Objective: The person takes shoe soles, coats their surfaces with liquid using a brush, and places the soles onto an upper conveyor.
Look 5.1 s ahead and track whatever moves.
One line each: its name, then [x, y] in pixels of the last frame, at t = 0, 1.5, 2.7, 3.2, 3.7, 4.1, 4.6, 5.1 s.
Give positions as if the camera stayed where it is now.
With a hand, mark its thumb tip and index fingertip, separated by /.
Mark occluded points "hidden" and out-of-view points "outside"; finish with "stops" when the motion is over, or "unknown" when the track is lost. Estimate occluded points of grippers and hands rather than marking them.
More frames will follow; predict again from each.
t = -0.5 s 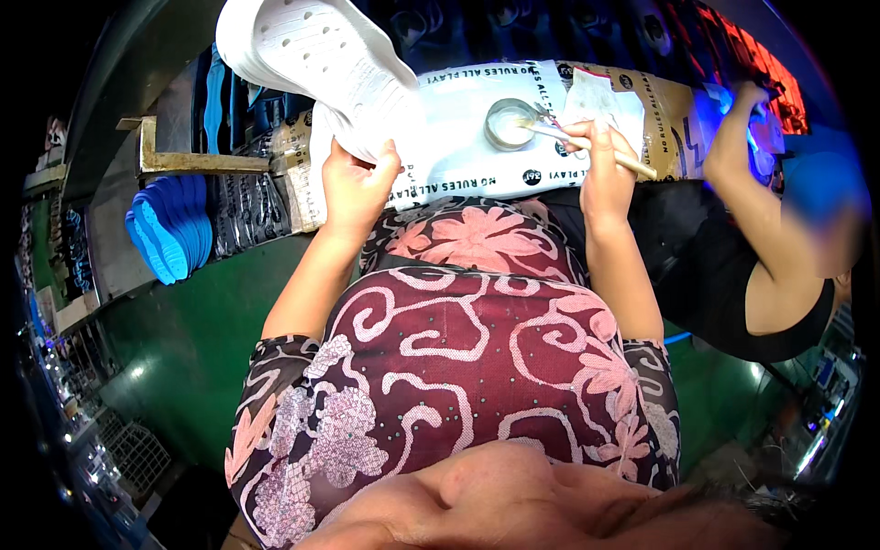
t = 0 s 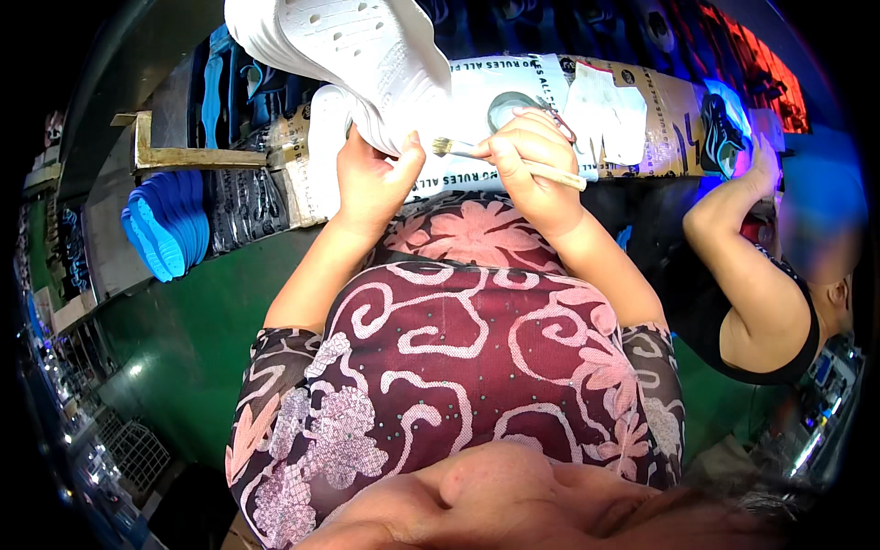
stack of white shoe soles: [360, 48] [346, 67] [390, 62] [402, 68] [377, 65] [392, 70] [544, 61] hidden
stack of white shoe soles: [327, 140] [327, 140] [327, 140] [327, 140] [327, 140] [327, 140] [327, 140] [304, 151]
wooden-handled brush: [509, 161] [516, 173] [517, 168] [535, 171] [532, 176] [530, 180] [591, 180] [581, 180]
left hand: [414, 138]/[396, 107] [419, 137]/[397, 105] [430, 141]/[413, 106] [427, 145]/[414, 110] [425, 139]/[405, 107] [430, 142]/[414, 113] [479, 167]/[505, 88] outside
right hand: [499, 142]/[492, 153] [493, 150]/[495, 161] [495, 146]/[501, 157] [516, 145]/[513, 157] [513, 149]/[508, 164] [510, 160]/[514, 169] [589, 156]/[575, 167] [586, 159]/[568, 169]

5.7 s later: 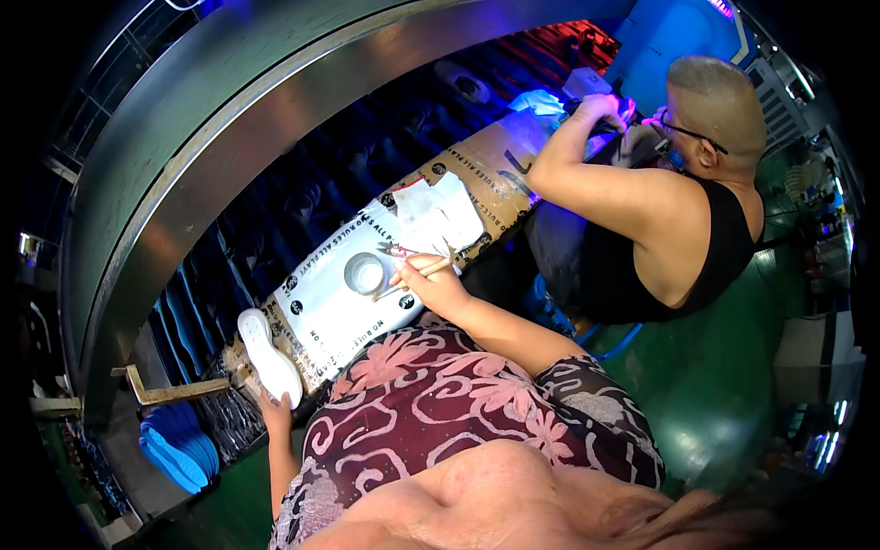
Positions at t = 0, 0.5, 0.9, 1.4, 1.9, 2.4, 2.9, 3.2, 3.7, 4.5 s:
stack of white shoe soles: [270, 359] [242, 330] [261, 283] [264, 287] [267, 290] [259, 296] [250, 291] [244, 290] [255, 291] [259, 290]
wooden-handled brush: [415, 275] [429, 268] [385, 299] [393, 292] [391, 295] [385, 301] [386, 296] [392, 296] [393, 290] [392, 298]
left hand: [283, 394]/[265, 385] [295, 352]/[287, 340] [317, 325]/[307, 313] [319, 325]/[311, 312] [324, 330]/[312, 316] [323, 325]/[312, 310] [319, 320]/[309, 305] [313, 317]/[305, 301] [321, 319]/[314, 306] [325, 321]/[312, 302]
right hand: [399, 267]/[397, 282] [420, 250]/[415, 271] [368, 287]/[373, 301] [374, 281]/[378, 296] [369, 286]/[377, 298] [365, 290]/[371, 305] [364, 288]/[372, 302] [371, 286]/[378, 299] [373, 280]/[379, 292] [369, 296]/[375, 303]

